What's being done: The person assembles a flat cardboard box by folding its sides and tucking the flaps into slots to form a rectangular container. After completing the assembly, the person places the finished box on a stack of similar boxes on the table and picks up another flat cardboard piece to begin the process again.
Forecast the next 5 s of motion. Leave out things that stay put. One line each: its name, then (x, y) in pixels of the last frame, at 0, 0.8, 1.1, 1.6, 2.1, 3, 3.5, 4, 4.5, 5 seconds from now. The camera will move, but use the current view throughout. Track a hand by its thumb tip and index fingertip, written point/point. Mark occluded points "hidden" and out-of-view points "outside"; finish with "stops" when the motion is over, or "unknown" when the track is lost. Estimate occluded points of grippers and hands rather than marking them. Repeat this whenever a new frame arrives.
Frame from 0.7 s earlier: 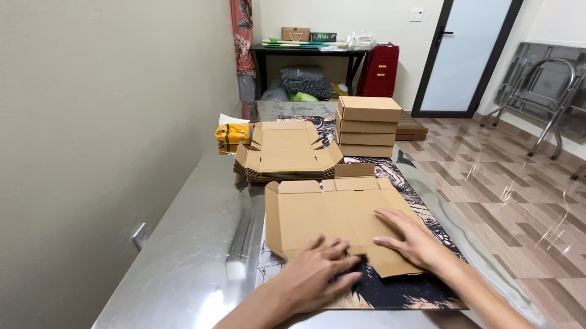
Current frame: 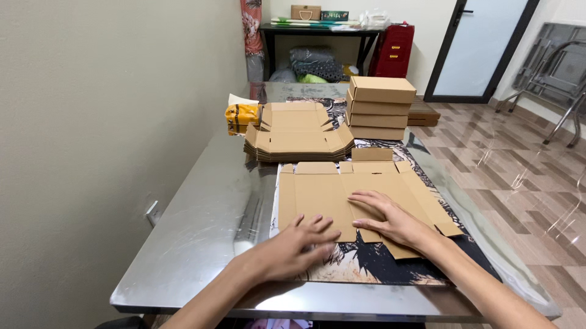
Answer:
flat die-cut cardboard box blank: (355, 203) (357, 210) (358, 212) (354, 221) (353, 217) (352, 218) (354, 217) (358, 222) (358, 218) (358, 217)
left hand: (333, 251)/(342, 237) (332, 206)/(316, 191) (327, 192)/(315, 192) (328, 196)/(311, 185) (329, 197)/(317, 184) (346, 201)/(341, 189) (344, 201)/(341, 189) (353, 203)/(350, 189) (361, 207)/(355, 191) (361, 205)/(354, 189)
right hand: (358, 229)/(350, 203) (341, 217)/(336, 195) (338, 203)/(334, 186) (331, 209)/(336, 189) (340, 200)/(350, 186) (346, 193)/(352, 181) (374, 188)/(378, 180) (382, 189)/(384, 177) (383, 197)/(376, 187) (391, 194)/(390, 188)

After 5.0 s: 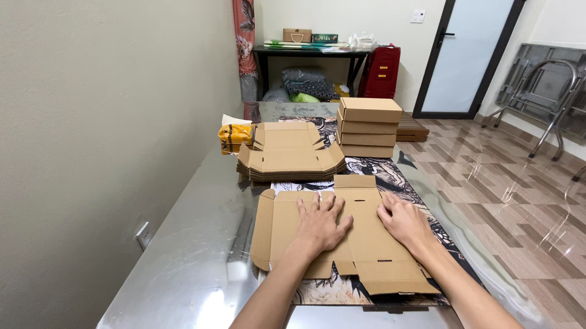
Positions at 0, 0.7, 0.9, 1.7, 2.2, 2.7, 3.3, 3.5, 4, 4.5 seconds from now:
flat die-cut cardboard box blank: (348, 233) (349, 233) (349, 235) (348, 233) (346, 231) (344, 231) (346, 228) (345, 226) (344, 226) (357, 201)
left hand: (350, 221)/(344, 205) (349, 222)/(344, 206) (350, 222)/(344, 205) (365, 228)/(350, 220) (324, 245)/(313, 225) (250, 238)/(274, 230) (261, 247)/(273, 227) (257, 242)/(271, 222) (259, 242)/(270, 222) (255, 212)/(251, 201)
right hand: (379, 210)/(379, 204) (367, 214)/(363, 204) (372, 215)/(365, 204) (388, 216)/(384, 207) (393, 215)/(389, 216) (425, 240)/(406, 229) (429, 250)/(411, 228) (425, 254)/(411, 225) (423, 245)/(409, 230) (421, 231)/(424, 218)

